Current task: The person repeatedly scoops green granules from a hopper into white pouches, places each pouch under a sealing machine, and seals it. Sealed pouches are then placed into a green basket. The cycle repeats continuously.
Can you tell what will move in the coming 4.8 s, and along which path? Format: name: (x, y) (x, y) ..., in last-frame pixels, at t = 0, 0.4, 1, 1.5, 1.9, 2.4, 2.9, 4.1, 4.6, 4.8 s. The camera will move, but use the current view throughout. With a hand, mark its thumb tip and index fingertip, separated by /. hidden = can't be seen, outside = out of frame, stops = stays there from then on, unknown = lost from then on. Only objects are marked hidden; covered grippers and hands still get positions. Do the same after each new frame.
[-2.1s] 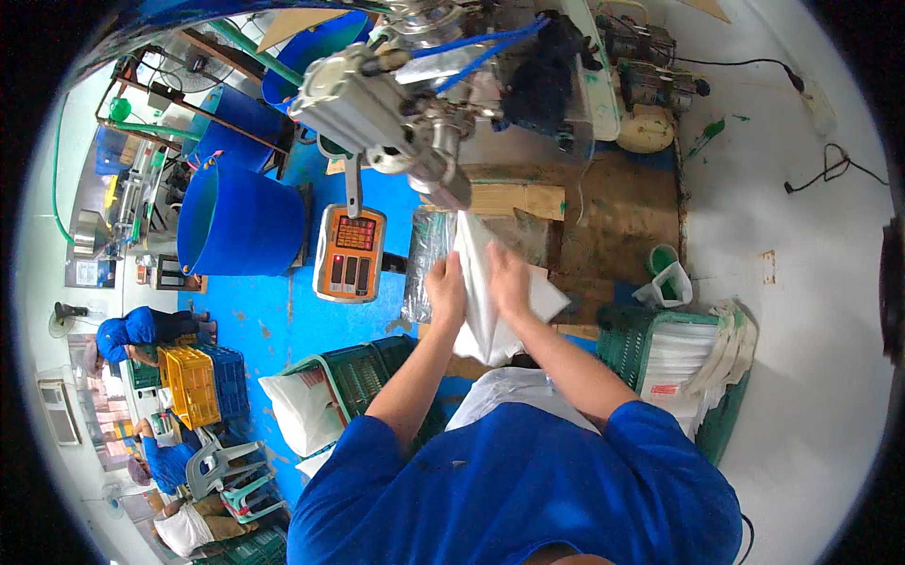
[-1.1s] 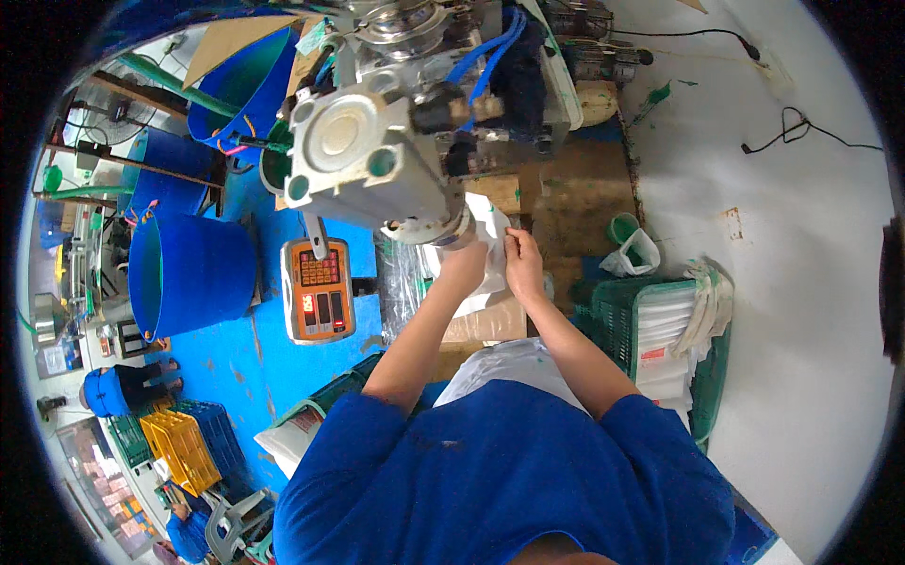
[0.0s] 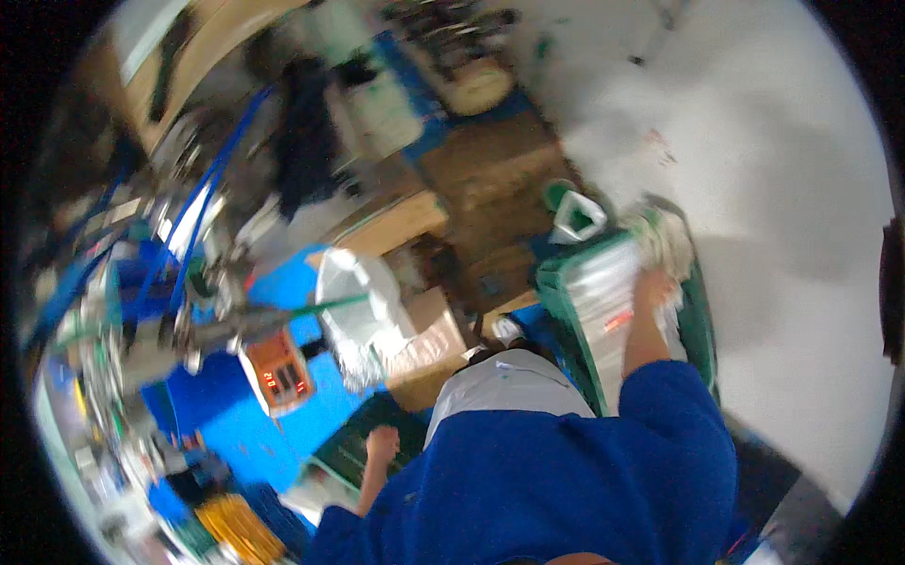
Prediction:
green-stained cream rag: (662, 243) (588, 213) (434, 228) (646, 225) (657, 253) stops
left hand: (396, 434)/(396, 437) (420, 402)/(419, 401) (422, 463)/(424, 461) (402, 411)/(403, 413) (472, 370)/(457, 360) (451, 377)/(421, 358) (388, 374)/(413, 353) (432, 453)/(434, 448) (379, 311)/(384, 299) (372, 333)/(370, 335)
right hand: (646, 265)/(668, 268) (607, 203)/(608, 187) (439, 195)/(432, 190) (690, 287)/(690, 271) (536, 316)/(525, 315) (427, 353)/(400, 368) (458, 381)/(447, 361) (451, 241)/(452, 240) (352, 222)/(364, 234) (368, 255)/(379, 250)

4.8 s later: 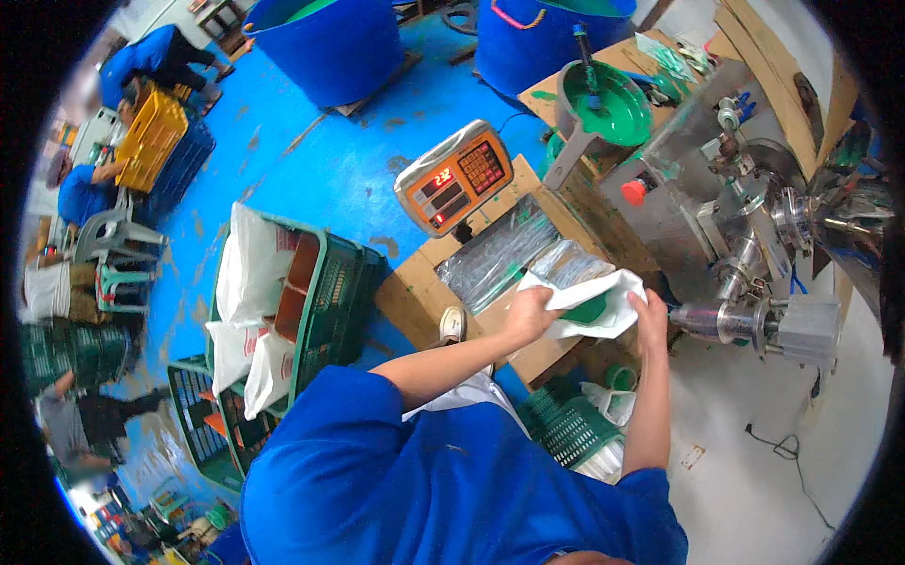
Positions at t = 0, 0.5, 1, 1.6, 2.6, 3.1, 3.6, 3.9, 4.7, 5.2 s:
white pouch: (587, 305) (418, 325) (268, 339) (272, 328) (270, 313) (269, 306) stops
white pouch: hidden hidden hidden hidden (569, 501) (543, 348) (562, 361) (588, 309) (579, 301) (602, 303)
left hand: (556, 311)/(547, 304) (353, 294)/(350, 289) (275, 383)/(276, 375) (247, 352)/(244, 348) (513, 419)/(515, 410) (540, 322)/(536, 334) (562, 338)/(554, 347) (584, 258)/(566, 262) (573, 302)/(580, 292) (516, 360)/(518, 357)
right hand: (631, 295)/(633, 303) (467, 277)/(470, 271) (249, 336)/(262, 327) (298, 301)/(301, 297) (570, 495)/(569, 485) (564, 337)/(547, 341) (583, 359)/(566, 364) (631, 304)/(615, 317) (625, 314)/(619, 311) (622, 313)/(610, 305)

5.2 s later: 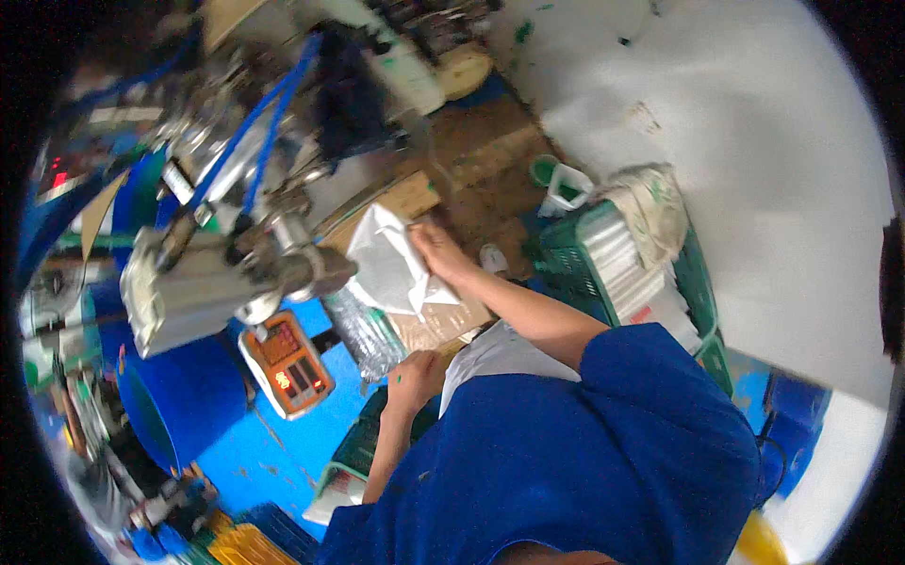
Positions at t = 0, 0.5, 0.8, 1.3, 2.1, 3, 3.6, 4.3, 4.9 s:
green-stained cream rag: (648, 212) (646, 207) (652, 190) (574, 224) (665, 210) stops
left hand: (436, 362)/(436, 355) (505, 311)/(505, 298) (568, 249)/(569, 239) (599, 244)/(604, 229) (579, 359)/(580, 342) (474, 328)/(494, 303) (562, 334)/(547, 324) (508, 377)/(506, 373) (419, 293)/(417, 279)
right hand: (414, 233)/(408, 239) (620, 220)/(645, 222) (664, 215)/(665, 215) (617, 266)/(611, 240) (654, 276)/(649, 263) (521, 357)/(495, 340) (531, 334)/(520, 337) (518, 236)/(518, 238) (388, 201)/(396, 209)

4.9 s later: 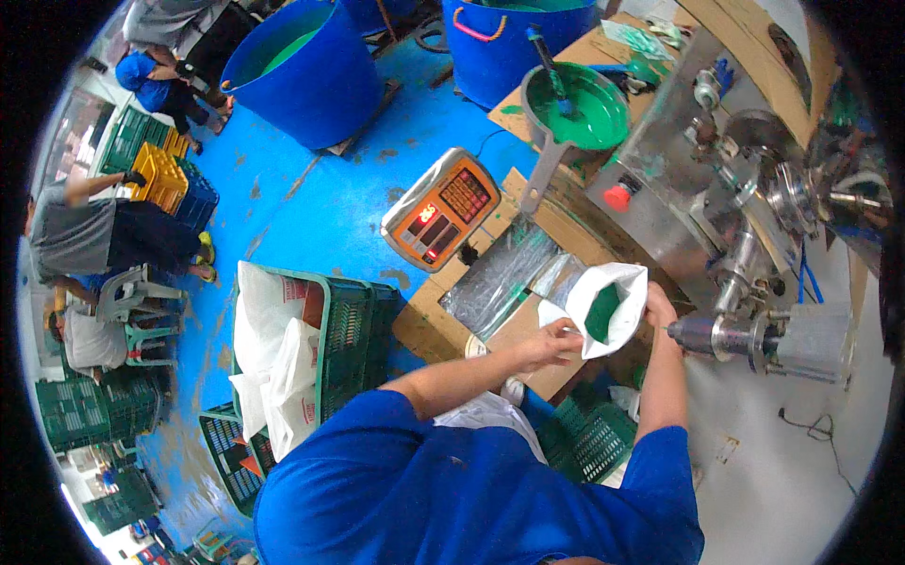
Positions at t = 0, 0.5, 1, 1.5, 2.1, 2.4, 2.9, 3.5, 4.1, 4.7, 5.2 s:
white pouch: (605, 308) (548, 354) (263, 399) (282, 345) hidden hidden hidden hidden hidden hidden hidden
white pouch: hidden hidden hidden hidden hidden hidden (604, 523) (537, 419) (589, 312) (589, 323) (594, 326)
left hand: (579, 344)/(580, 332) (499, 345)/(497, 346) (262, 375)/(257, 356) (293, 364)/(289, 358) (262, 302)/(260, 294) (408, 270)/(413, 262) (588, 446)/(592, 445) (536, 379)/(540, 379) (583, 254)/(575, 245) (586, 321)/(590, 316) (531, 372)/(510, 365)
right hand: (632, 276)/(624, 283) (604, 352)/(612, 344) (312, 316)/(326, 316) (298, 339)/(295, 325) (458, 323)/(464, 315) (601, 499)/(597, 501) (594, 521)/(596, 525) (543, 381)/(532, 390) (628, 297)/(624, 311) (638, 316)/(628, 310) (648, 324)/(629, 308)

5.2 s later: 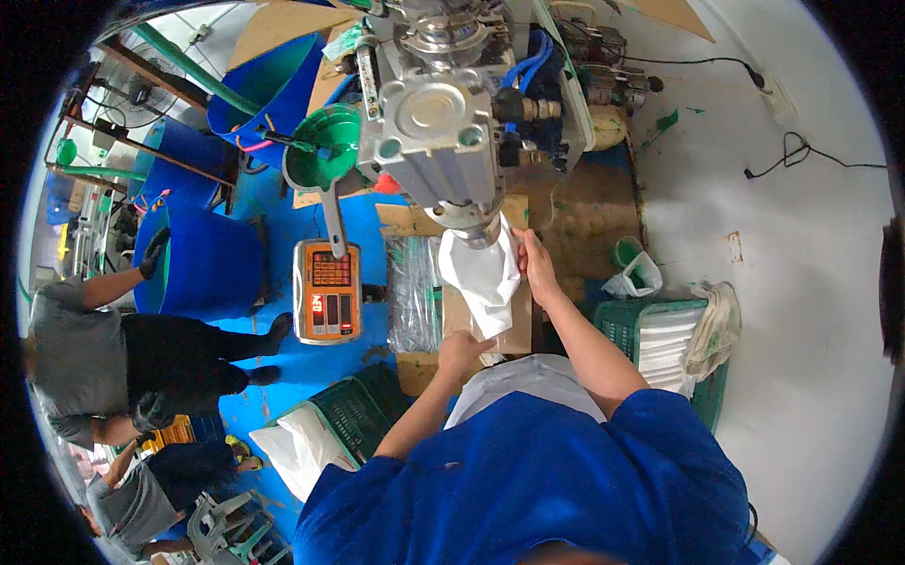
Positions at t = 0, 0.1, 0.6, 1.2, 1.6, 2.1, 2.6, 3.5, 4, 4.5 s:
white pouch: hidden hidden hidden hidden hidden hidden (343, 488) (341, 472) (292, 478) (287, 481)
white pouch: hidden hidden hidden hidden hidden hidden (309, 455) (308, 436) (274, 440) (265, 441)
green-stained cream rag: (713, 329) (713, 329) (713, 329) (717, 314) (709, 317) (740, 309) (696, 339) stops
green plastic crate with dividers: (337, 424) (337, 424) (337, 424) (337, 424) (337, 424) (337, 424) (337, 424) (362, 437) (300, 458) (292, 463)
left hand: (490, 343)/(472, 352) (503, 335)/(486, 348) (482, 326)/(474, 334) (627, 327)/(625, 312) (716, 314)/(715, 297) (747, 358)/(759, 333) (447, 416)/(446, 415) (408, 514)/(416, 513) (347, 541)/(353, 552) (397, 530)/(399, 536)
right hand: (528, 231)/(511, 232) (530, 231)/(512, 233) (600, 267)/(612, 259) (710, 326)/(716, 320) (725, 316)/(762, 295) (742, 348)/(761, 333) (583, 356)/(574, 334) (370, 427)/(371, 421) (302, 460)/(309, 452) (438, 426)/(441, 409)

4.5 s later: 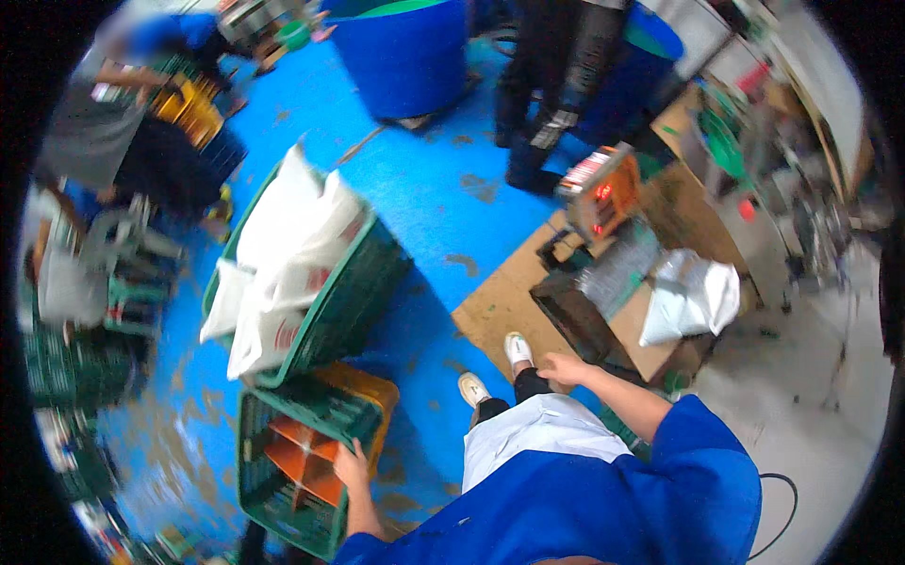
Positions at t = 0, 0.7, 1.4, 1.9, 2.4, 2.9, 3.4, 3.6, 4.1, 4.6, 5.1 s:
white pouch: (690, 297) (690, 297) (690, 301) (689, 329) (432, 427) (409, 377) (397, 376) (397, 376) hidden hidden hidden
white pouch: hidden hidden hidden hidden hidden hidden hidden hidden (639, 460) (713, 419) (700, 302)
green plastic crate with dividers: (304, 463) (380, 431) (407, 429) (407, 429) (407, 429) (407, 429) (407, 429) (407, 429) (407, 429) hidden hidden
left hand: (355, 440)/(345, 446) (472, 405)/(454, 408) (685, 306)/(678, 302) (660, 346)/(647, 351) (453, 494)/(438, 502) (398, 420)/(393, 428) (359, 390)/(357, 391) (524, 292)/(525, 283) (677, 384)/(681, 387) (696, 390)/(693, 396) (701, 271)/(686, 275)
right hand: (535, 376)/(540, 365) (715, 318)/(710, 324) (723, 292)/(722, 298) (724, 294)/(731, 297) (461, 405)/(479, 396) (405, 351)/(400, 343) (571, 309)/(577, 300) (697, 431)/(695, 428) (654, 471)/(649, 464) (707, 411)/(700, 404) (725, 296)/(713, 310)

